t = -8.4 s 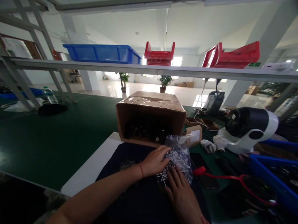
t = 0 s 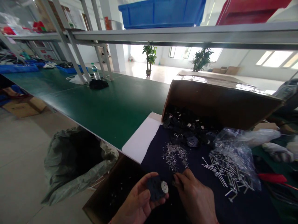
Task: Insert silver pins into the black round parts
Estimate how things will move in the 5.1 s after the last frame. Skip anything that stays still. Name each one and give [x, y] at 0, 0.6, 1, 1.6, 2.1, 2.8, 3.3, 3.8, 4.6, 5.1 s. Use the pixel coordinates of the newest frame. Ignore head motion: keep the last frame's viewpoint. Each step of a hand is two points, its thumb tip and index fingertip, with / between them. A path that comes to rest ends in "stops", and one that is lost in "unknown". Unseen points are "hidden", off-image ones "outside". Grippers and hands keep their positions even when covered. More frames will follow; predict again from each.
black round part with silver cap: [157, 187] [160, 186] [162, 187] [174, 198] [176, 197] [209, 209] [207, 196] [203, 194] [195, 174] [199, 176]
long silver pin: hidden hidden hidden hidden hidden hidden [235, 195] [216, 200] hidden hidden
left hand: [149, 194]/[157, 176] [153, 191]/[159, 175] [156, 189]/[162, 176] [169, 202]/[176, 188] [174, 216]/[175, 181] outside/[214, 215] [223, 214]/[212, 200] [213, 208]/[208, 197] [198, 187]/[197, 179] [201, 189]/[203, 184]
right hand: [179, 175]/[176, 180] [176, 173]/[177, 177] [185, 181]/[181, 183] [182, 206]/[181, 220] [183, 210]/[176, 214] outside [253, 213]/[232, 204] [226, 204]/[217, 203] [203, 188]/[197, 191] [229, 163]/[220, 181]

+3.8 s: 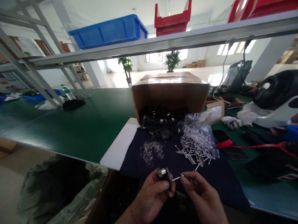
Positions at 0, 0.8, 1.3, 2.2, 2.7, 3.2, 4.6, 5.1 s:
small brown-handled tool: hidden hidden [183, 158] [187, 166] [191, 167] [186, 169] [166, 195] [165, 175]
black round part with silver cap: [164, 176] [163, 162] [166, 163] [169, 166] [140, 176] hidden hidden hidden
black round part with silver cap: hidden hidden hidden hidden hidden hidden [153, 216] [140, 201]
left hand: [170, 185]/[169, 177] [165, 172]/[165, 166] [168, 173]/[170, 168] [168, 174]/[171, 173] [144, 181]/[144, 179] unknown
right hand: [181, 178]/[180, 180] [171, 172]/[170, 176] [181, 144]/[180, 161] [182, 151]/[179, 171] [194, 154]/[194, 167] [191, 153]/[191, 167] [156, 208]/[156, 214] [151, 171]/[152, 178]

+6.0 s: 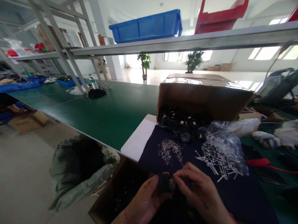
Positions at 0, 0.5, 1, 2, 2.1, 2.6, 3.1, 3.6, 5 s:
small brown-handled tool: [190, 181] [193, 203] [196, 206] [203, 213] [209, 208] [237, 202] [221, 202] [198, 184] [210, 170]
black round part with silver cap: [166, 183] [176, 192] [178, 193] [184, 189] [189, 192] [191, 188] [187, 176] [179, 167] [185, 166]
long silver pin: hidden hidden hidden hidden hidden [220, 174] [201, 181] hidden hidden
left hand: [157, 177]/[166, 175] [171, 188]/[179, 185] [177, 194]/[180, 180] [181, 197]/[182, 177] [182, 194]/[184, 178] [203, 201]/[196, 193] [196, 187]/[192, 179] [187, 178]/[184, 173] [186, 178]/[189, 172]
right hand: [175, 176]/[172, 180] [183, 192]/[182, 203] [187, 194]/[183, 204] [189, 206]/[186, 203] [196, 208]/[188, 202] [226, 186]/[215, 179] [210, 181]/[207, 186] [189, 177]/[184, 179] [196, 156]/[204, 181]

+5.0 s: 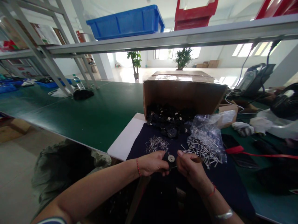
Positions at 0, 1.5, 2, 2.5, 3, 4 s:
black round part with silver cap: hidden hidden [176, 132] [161, 180] [143, 194] hidden
left hand: [169, 171]/[173, 166] [138, 188]/[138, 189] [175, 136]/[176, 133] [159, 167]/[162, 175] [132, 194]/[144, 182] unknown
right hand: [178, 150]/[186, 172] [192, 152]/[193, 168] [196, 151]/[187, 158] [162, 179]/[158, 170] [156, 180]/[150, 177] unknown

